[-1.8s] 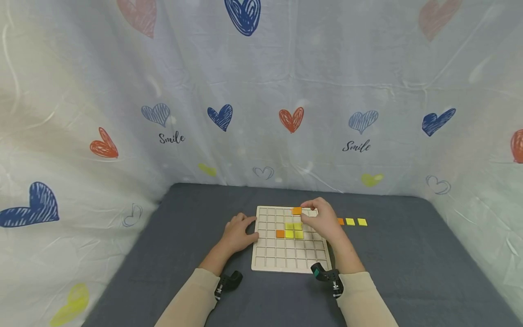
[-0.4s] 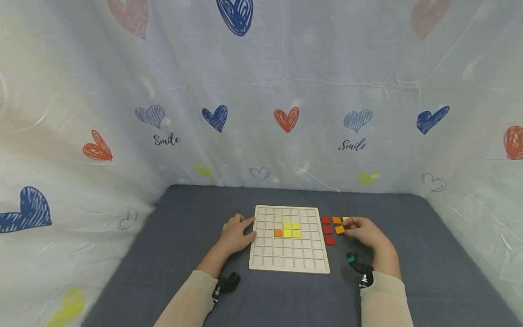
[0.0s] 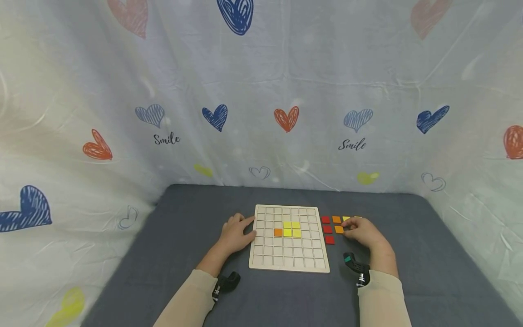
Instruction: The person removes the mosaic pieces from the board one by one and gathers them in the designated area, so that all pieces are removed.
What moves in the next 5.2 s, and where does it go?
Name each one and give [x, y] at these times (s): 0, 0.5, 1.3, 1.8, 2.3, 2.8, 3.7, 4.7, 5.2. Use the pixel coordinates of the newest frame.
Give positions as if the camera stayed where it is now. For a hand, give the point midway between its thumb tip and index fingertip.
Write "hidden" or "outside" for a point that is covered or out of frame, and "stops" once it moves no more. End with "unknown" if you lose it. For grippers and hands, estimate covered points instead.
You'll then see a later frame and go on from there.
yellow square tile: [288, 225] [288, 225] [288, 225] [288, 225] [286, 222] [296, 212] [341, 209] [351, 230] [352, 231]
right hand: [342, 230] [337, 220] [294, 218] [287, 223] [285, 220] [297, 212] [342, 210] [353, 227] [337, 209]

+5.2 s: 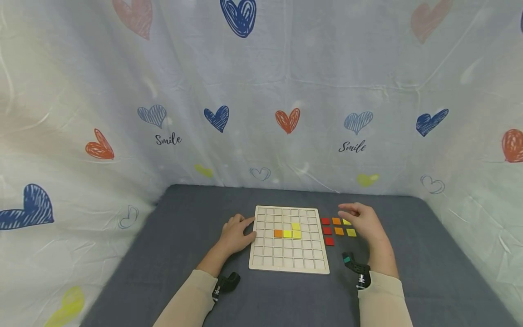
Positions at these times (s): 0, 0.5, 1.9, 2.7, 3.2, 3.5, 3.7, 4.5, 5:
yellow square tile: [296, 226] [296, 226] [294, 225] [317, 210] [345, 210] [361, 218] [363, 230] stops
right hand: [337, 211] [304, 215] [293, 223] [318, 210] [347, 210] [362, 219] [366, 230] [361, 218] [325, 208]

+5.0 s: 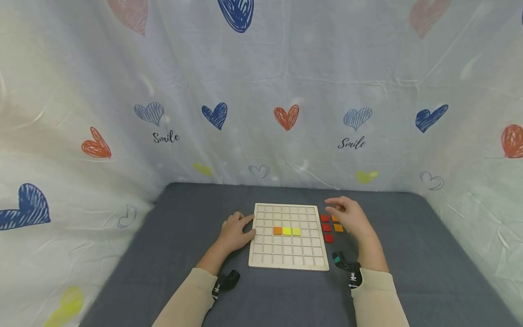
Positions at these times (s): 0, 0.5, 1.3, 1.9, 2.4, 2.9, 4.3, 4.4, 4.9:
orange square tile: [278, 231] [278, 231] [277, 231] [288, 225] [318, 222] [341, 233] hidden hidden [340, 238]
right hand: [324, 206] [288, 221] [278, 231] [290, 226] [319, 224] [343, 234] [304, 218] [297, 221] [288, 232]

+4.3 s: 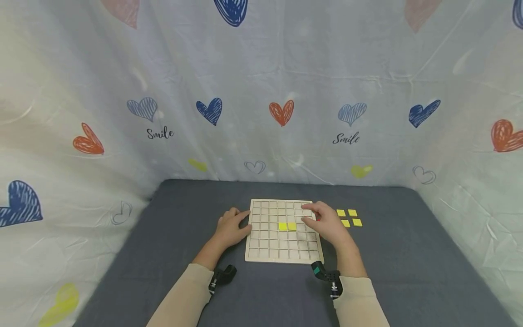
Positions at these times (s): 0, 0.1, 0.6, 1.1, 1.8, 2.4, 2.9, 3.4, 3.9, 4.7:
yellow square tile: [283, 226] [283, 226] [283, 226] [283, 222] [312, 209] [342, 220] [348, 233] stops
right hand: [300, 214] [292, 217] [283, 227] [284, 223] [313, 209] [343, 220] [350, 234] [348, 224] [321, 214] [294, 229]

